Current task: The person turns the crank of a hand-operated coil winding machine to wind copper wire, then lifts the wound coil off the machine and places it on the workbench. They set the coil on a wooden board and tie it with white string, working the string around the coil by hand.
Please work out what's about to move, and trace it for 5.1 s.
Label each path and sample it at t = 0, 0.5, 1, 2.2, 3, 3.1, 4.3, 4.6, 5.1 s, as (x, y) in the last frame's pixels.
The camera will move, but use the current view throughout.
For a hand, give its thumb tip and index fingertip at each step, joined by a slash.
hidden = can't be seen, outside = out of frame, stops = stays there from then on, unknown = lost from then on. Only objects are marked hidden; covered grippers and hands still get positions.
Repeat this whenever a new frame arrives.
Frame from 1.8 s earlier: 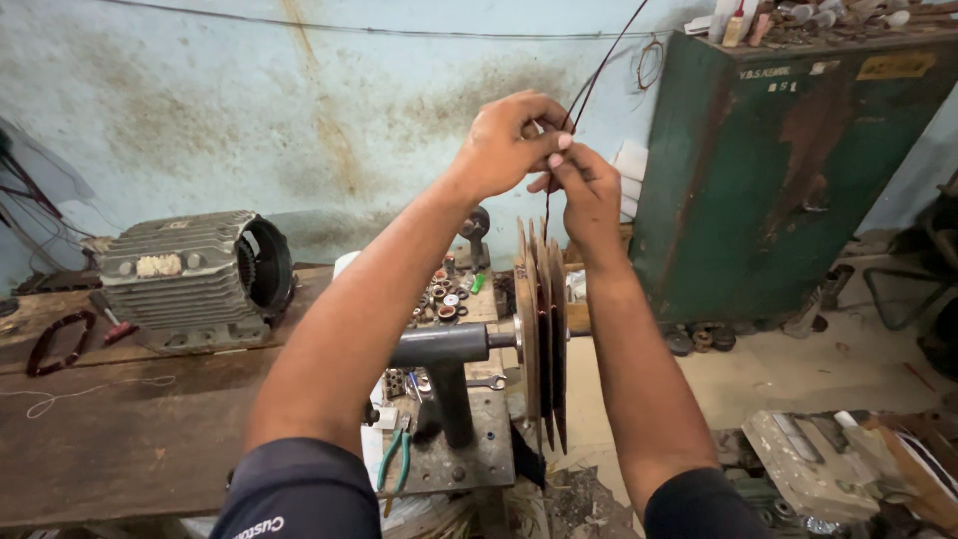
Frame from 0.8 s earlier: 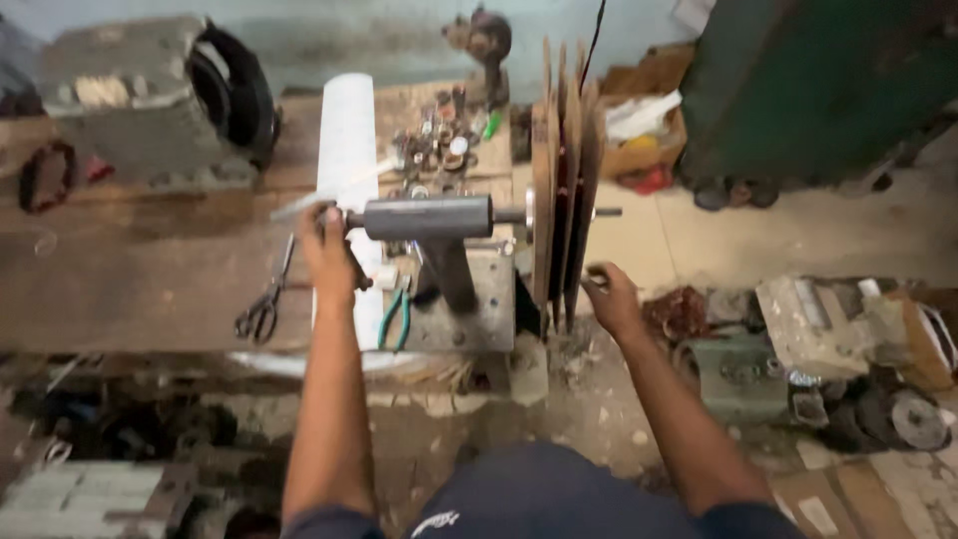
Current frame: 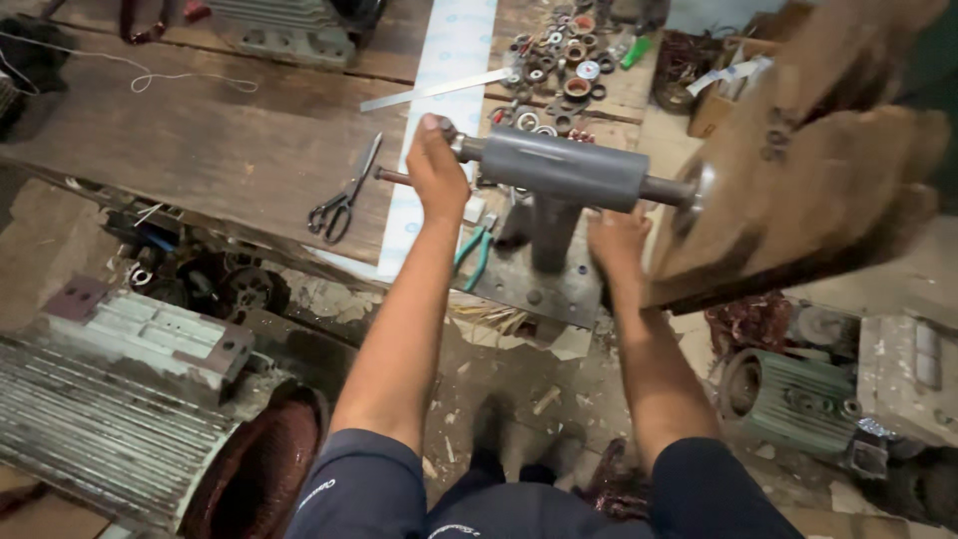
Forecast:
steel wrench: hidden hidden (755, 425) (908, 89) (882, 103) (767, 277) (844, 147) (865, 112) (753, 328)
left hand: (428, 116)/(453, 126) (457, 123)/(471, 143) (445, 124)/(459, 138) (410, 94)/(433, 106) (424, 79)/(445, 92) (429, 82)/(448, 100) (402, 112)/(421, 121) (413, 108)/(428, 118) (413, 113)/(427, 127)
right hand: (587, 209)/(599, 192) (625, 207)/(634, 183) (738, 411)/(757, 393) (872, 90)/(896, 77) (847, 118)/(885, 90) (752, 278)/(777, 265) (699, 143)/(707, 119) (904, 86)/(933, 40) (719, 350)/(762, 342)

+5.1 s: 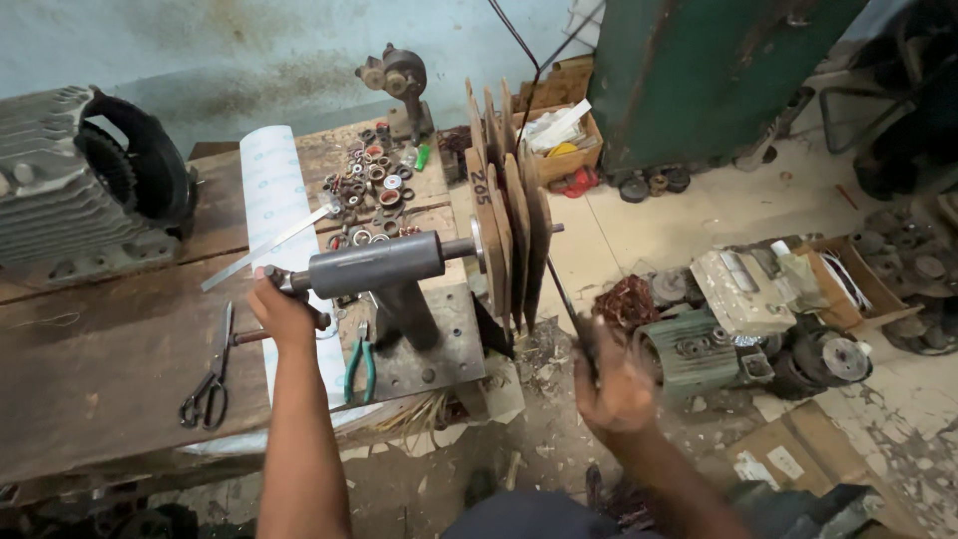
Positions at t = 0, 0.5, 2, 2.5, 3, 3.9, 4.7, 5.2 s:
stack of wooden coil former boards: (504, 210) (504, 210) (504, 210) (504, 210) (475, 213) (457, 199) stops
former board with red-striped block: (536, 225) (536, 225) (536, 225) (536, 225) (509, 211) (487, 194) stops
steel wrench: (570, 310) hidden hidden (444, 282) stops
small metal nut: hidden hidden hidden hidden (507, 231) hidden hidden (527, 224)
left hand: (255, 271)/(275, 276) (250, 279)/(270, 280) (294, 276)/(321, 289) (243, 281)/(224, 271) (567, 308)/(558, 255) (516, 293)/(513, 243) (515, 304)/(521, 250) (520, 301)/(522, 247)
right hand: (574, 339)/(591, 316) (511, 176)/(509, 147) (458, 273)/(455, 251) (508, 301)/(516, 272) (525, 220)/(518, 210) (543, 249)/(530, 225) (534, 226)/(556, 189) (544, 245)/(560, 211)

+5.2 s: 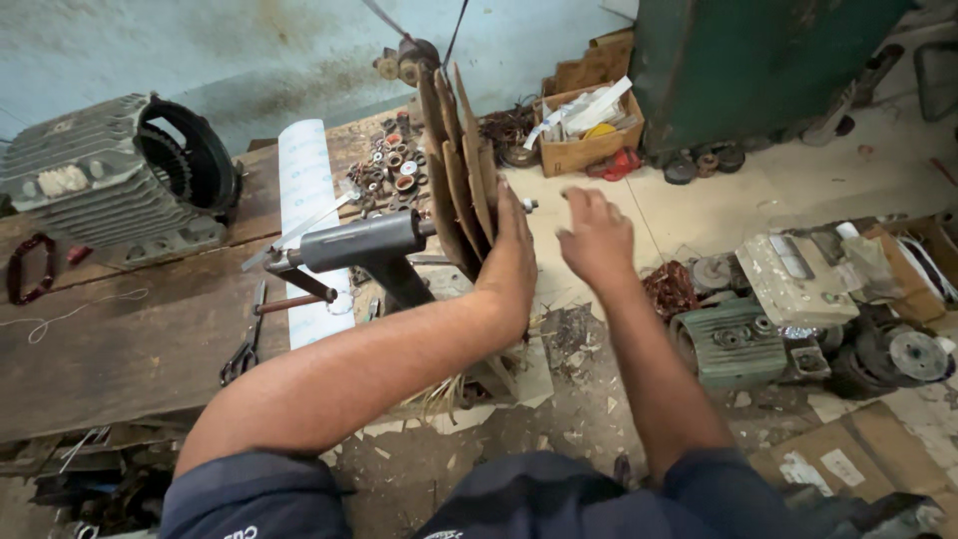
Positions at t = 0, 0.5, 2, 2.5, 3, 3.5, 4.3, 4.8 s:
stack of wooden coil former boards: (454, 177) (459, 175) (453, 173) (456, 176) (469, 190) (477, 190) (465, 181) (481, 204)
former board with red-striped block: (481, 168) (484, 167) (480, 165) (483, 166) (492, 175) (500, 181) (488, 172) (506, 202)
small metal nut: (528, 205) (536, 203) (539, 203) (591, 218) hidden hidden hidden hidden
left hand: (514, 280)/(518, 227) (511, 275)/(514, 226) (512, 274)/(514, 225) (513, 273)/(513, 224) (499, 276)/(510, 230) (501, 276)/(516, 228) (514, 266)/(513, 220) (505, 319)/(444, 280)
right hand: (546, 225)/(562, 191) (558, 205)/(547, 208) (517, 216)/(514, 202) (580, 225)/(575, 218) (449, 350)/(441, 327) (517, 340)/(514, 317) (500, 199)/(472, 160) (518, 205)/(481, 169)

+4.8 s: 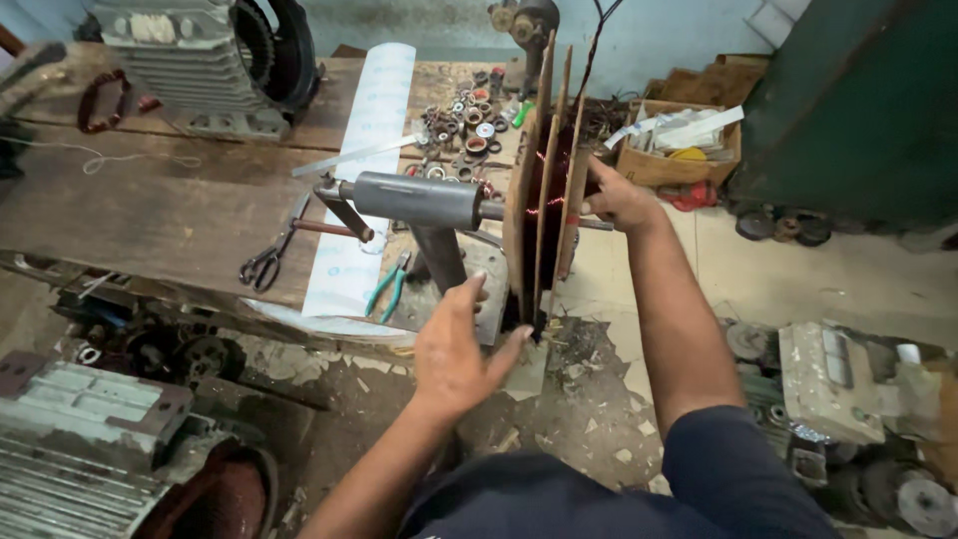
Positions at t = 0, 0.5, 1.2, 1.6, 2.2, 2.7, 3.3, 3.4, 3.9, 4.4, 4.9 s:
stack of wooden coil former boards: (545, 195) (543, 193) (573, 192) (653, 219) (574, 328) (260, 390) (230, 286) (220, 272) (206, 256) (202, 252) (206, 246)
former board with red-striped block: (572, 202) (568, 194) (599, 201) (686, 224) (675, 347) (349, 337) (267, 262) (251, 253) (233, 245) (239, 261) (248, 262)
copper wire coil with loose leads: (552, 202) (547, 197) (574, 196) hidden hidden hidden hidden hidden hidden hidden hidden
left hand: (531, 329)/(484, 270) (544, 310)/(501, 252) (580, 308)/(540, 252) (646, 343)/(603, 273) (560, 471)/(519, 392) (310, 425)/(266, 374) (260, 315)/(224, 313) (243, 302)/(211, 302) (193, 283)/(212, 297) (161, 293)/(198, 307) (150, 282)/(193, 305)
right hand: (583, 210)/(558, 159) (579, 207)/(547, 155) (607, 204)/(577, 153) (711, 238)/(698, 182) (722, 342)/(740, 279) (398, 308)/(412, 272) (273, 247)/(303, 227) (252, 239)/(284, 227) (223, 234)/(255, 228) (234, 251)/(267, 227) (244, 254)/(273, 223)

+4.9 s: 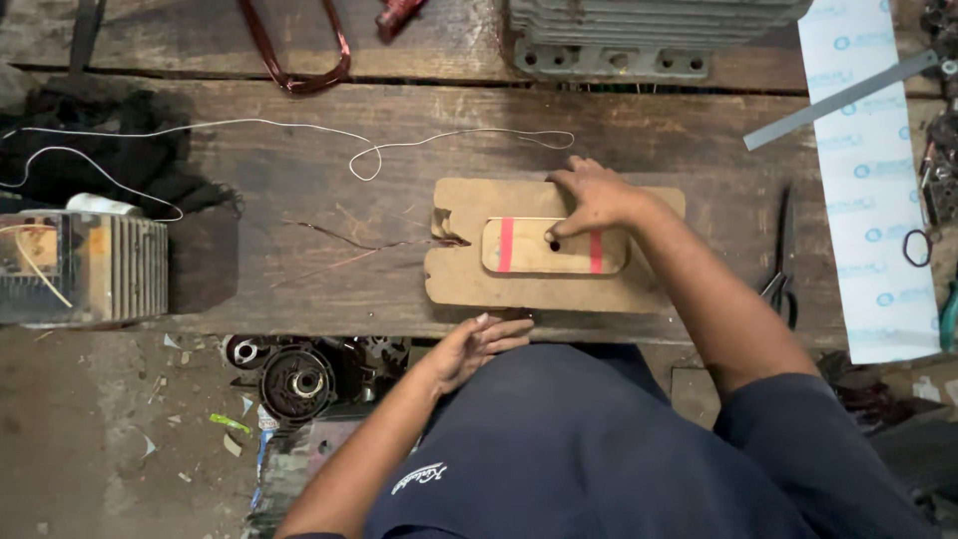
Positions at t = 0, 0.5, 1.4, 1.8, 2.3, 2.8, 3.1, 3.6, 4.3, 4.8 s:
former board with red-striped block: (554, 246) (547, 255) (574, 255) (783, 277) (874, 246) stops
copper wire coil with loose leads: hidden hidden hidden (531, 266) (531, 266) (549, 251) stops
left hand: (485, 313)/(524, 320) (425, 299)/(395, 304) (430, 282)/(413, 266) (670, 191)/(669, 168) (737, 172)/(743, 134) (501, 292)/(492, 200) (521, 303)/(534, 206) (523, 313)/(534, 214) stops
right hand: (557, 240)/(551, 179) (546, 254)/(549, 172) (688, 242)/(704, 224) (839, 365)/(858, 361) (837, 367)/(879, 378) (601, 284)/(622, 227) (577, 300)/(577, 208) (567, 284)/(584, 216) (567, 250)/(583, 227) (568, 247)/(574, 225)

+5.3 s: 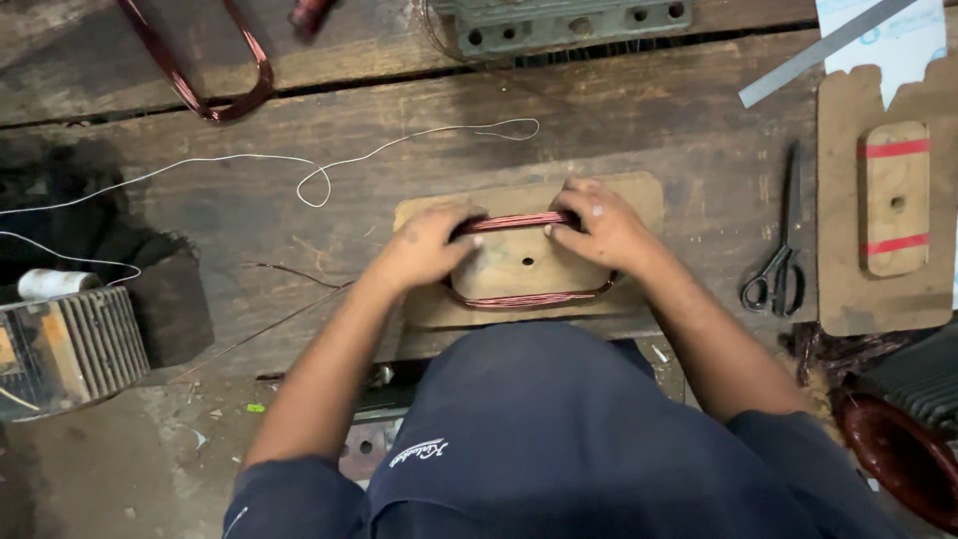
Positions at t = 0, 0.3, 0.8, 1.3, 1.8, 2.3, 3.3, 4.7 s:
white string: (313, 186) (313, 186) (313, 186) (313, 186) (313, 186) (313, 186) (318, 182) (332, 194)
left hand: (479, 249)/(484, 213) (463, 243)/(467, 222) (464, 233)/(466, 214) (467, 225)/(464, 209) (465, 227)/(462, 209) (492, 225)/(484, 202) (514, 213)/(519, 199) (516, 214)/(518, 199)
right hand: (553, 233)/(562, 215) (561, 232)/(562, 213) (577, 224)/(579, 206) (579, 210)/(581, 193) (566, 216)/(570, 194) (541, 207)/(525, 189) (534, 152)/(541, 136) (566, 162)/(553, 156)

